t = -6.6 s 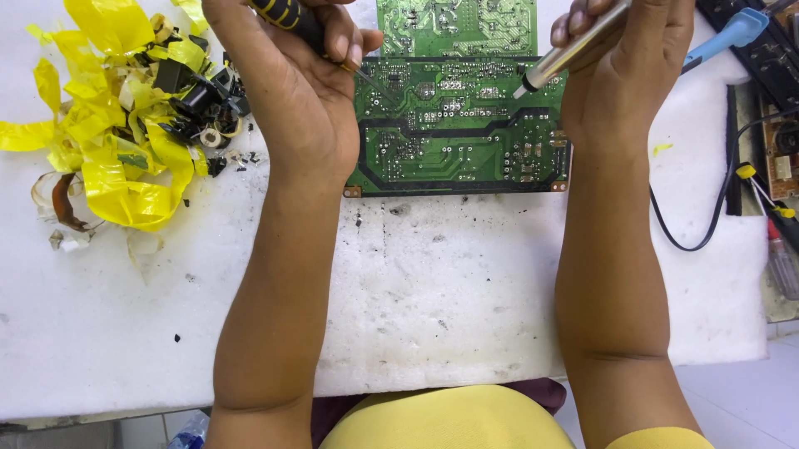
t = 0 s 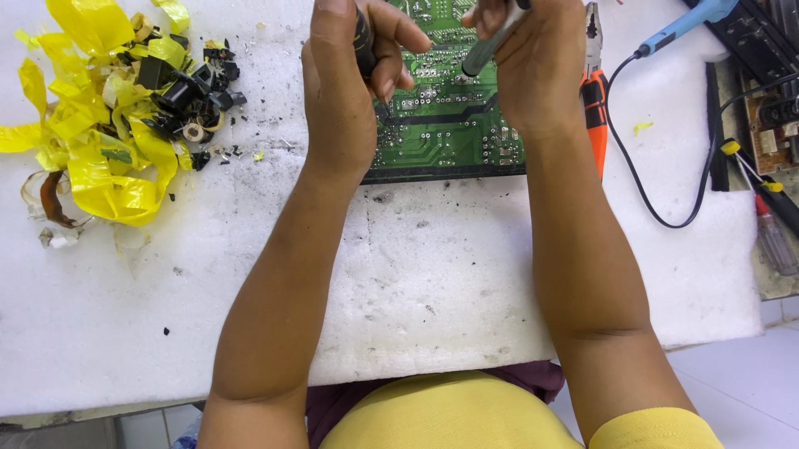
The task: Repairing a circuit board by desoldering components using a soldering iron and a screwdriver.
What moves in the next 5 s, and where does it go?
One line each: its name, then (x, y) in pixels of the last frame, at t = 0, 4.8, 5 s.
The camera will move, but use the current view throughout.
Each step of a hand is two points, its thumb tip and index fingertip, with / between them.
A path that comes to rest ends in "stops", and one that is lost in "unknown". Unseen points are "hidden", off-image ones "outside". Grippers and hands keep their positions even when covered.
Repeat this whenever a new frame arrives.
black and yellow screwdriver: (363, 52) (302, 37) (359, 75)
silver and blue desoldering pump: (497, 40) (483, 32) (459, 41)
left hand: (337, 0)/(423, 50) outside/(309, 42) outside/(350, 41)
right hand: outside/(494, 16) outside/(537, 2) (481, 17)/(479, 15)

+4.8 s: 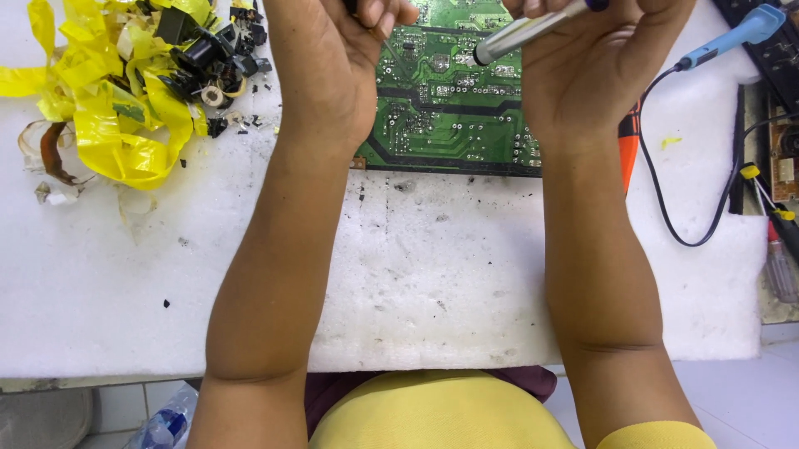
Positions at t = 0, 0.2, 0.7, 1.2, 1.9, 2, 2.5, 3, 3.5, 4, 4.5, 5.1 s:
black and yellow screwdriver: (353, 6) (409, 56) (427, 7) (460, 16) outside outside (598, 18) (567, 86) (562, 103) (570, 96) (543, 98) (545, 99)
silver and blue desoldering pump: (539, 25) (511, 31) outside outside (478, 3) (472, 1) (412, 24) (366, 42) (400, 48) (344, 52) (376, 32) (401, 35)
left hand: outside/(358, 12) outside/(403, 17) (491, 5)/(423, 47) (512, 13)/outside (531, 8)/(484, 32) (521, 4)/(465, 50) outside outside/(363, 4) outside outside/(327, 3) outside outside
right hand: outside (539, 8)/(538, 6) (450, 37)/outside (489, 52)/outside (472, 33)/(496, 64) (500, 7)/(525, 46) outside/(676, 46) (604, 72)/(611, 66) (613, 101)/(618, 87) (634, 95)/(609, 83) (592, 102)/(582, 91) (595, 102)/(585, 93)

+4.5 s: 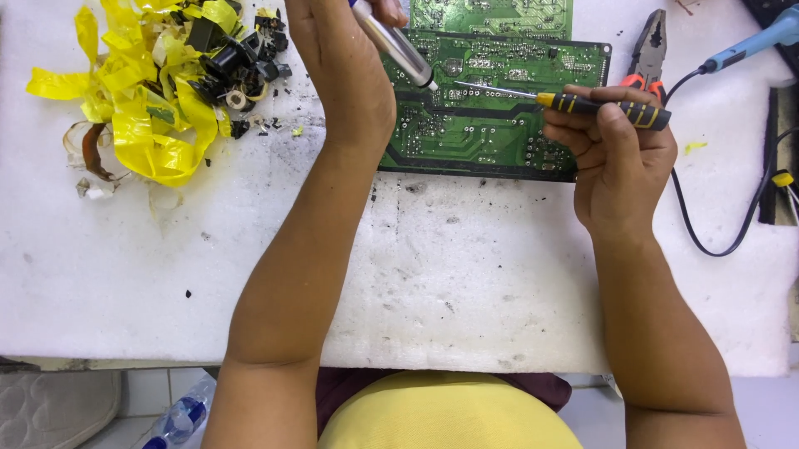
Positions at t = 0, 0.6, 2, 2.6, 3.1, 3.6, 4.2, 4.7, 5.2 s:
black and yellow screwdriver: (557, 102) (559, 104) (558, 107) (564, 106) (556, 110) (560, 110) (561, 113) (571, 110) (560, 112)
silver and blue desoldering pump: (387, 40) (411, 42) (390, 45) (420, 49) (428, 13) (356, 59) (416, 46) (427, 49) (432, 21)
left hand: outside outside outside/(377, 10) outside (460, 7)/outside outside/(333, 23) outside outside (461, 14)/outside
right hand: (607, 107)/(598, 96) (610, 107)/(600, 98) (608, 110)/(600, 100) (618, 111)/(606, 101) (601, 117)/(597, 106) (609, 114)/(601, 105) (611, 116)/(603, 107) (622, 114)/(613, 102) (605, 119)/(601, 108)

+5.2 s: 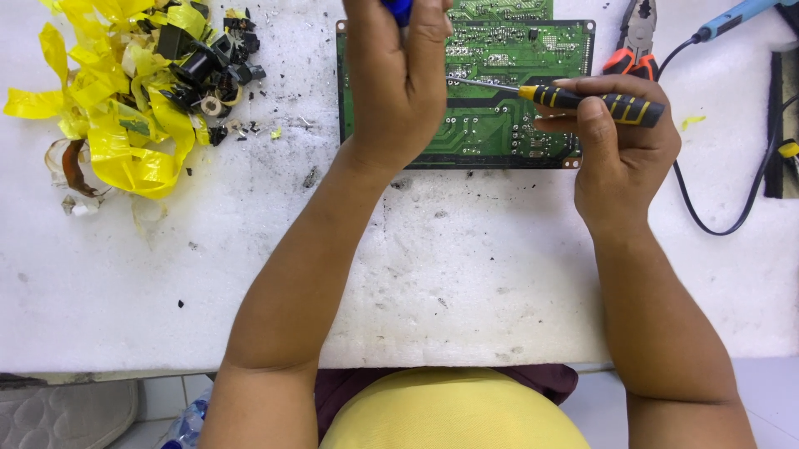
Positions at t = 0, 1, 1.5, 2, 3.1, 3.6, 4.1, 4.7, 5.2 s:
black and yellow screwdriver: (544, 95) (515, 117) (514, 114) (535, 102) (484, 111) (474, 119) (473, 118) (515, 95) (663, 66)
silver and blue desoldering pump: (398, 10) (380, 45) (371, 62) (365, 14) hidden hidden (341, 47) (338, 59) (336, 67)
right hand: (591, 99)/(588, 88) (560, 128)/(563, 111) (556, 125)/(560, 109) (583, 114)/(587, 99) (521, 142)/(523, 115) (508, 152)/(513, 121) (509, 152)/(514, 121) (557, 125)/(562, 96) (771, 62)/(734, 57)

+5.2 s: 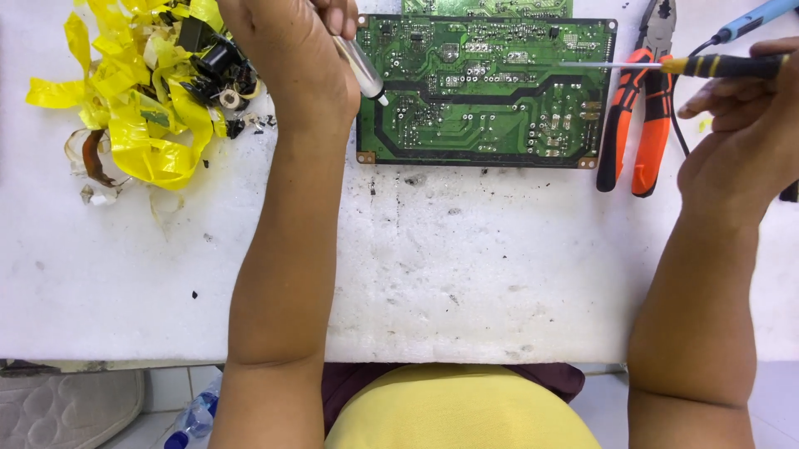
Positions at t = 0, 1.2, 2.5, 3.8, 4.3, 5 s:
black and yellow screwdriver: (680, 66) (620, 90) (597, 87) (628, 52) (658, 51) (679, 52)
silver and blue desoldering pump: (355, 62) outside (390, 11) (421, 7) (423, 7) (431, 13)
left hand: outside/(369, 8) (373, 15)/outside outside outside outside outside
right hand: (792, 63)/(753, 58) (703, 69)/(689, 67) (675, 55)/(666, 64) (702, 38)/(691, 48) (734, 42)/(730, 47) (757, 38)/(748, 52)

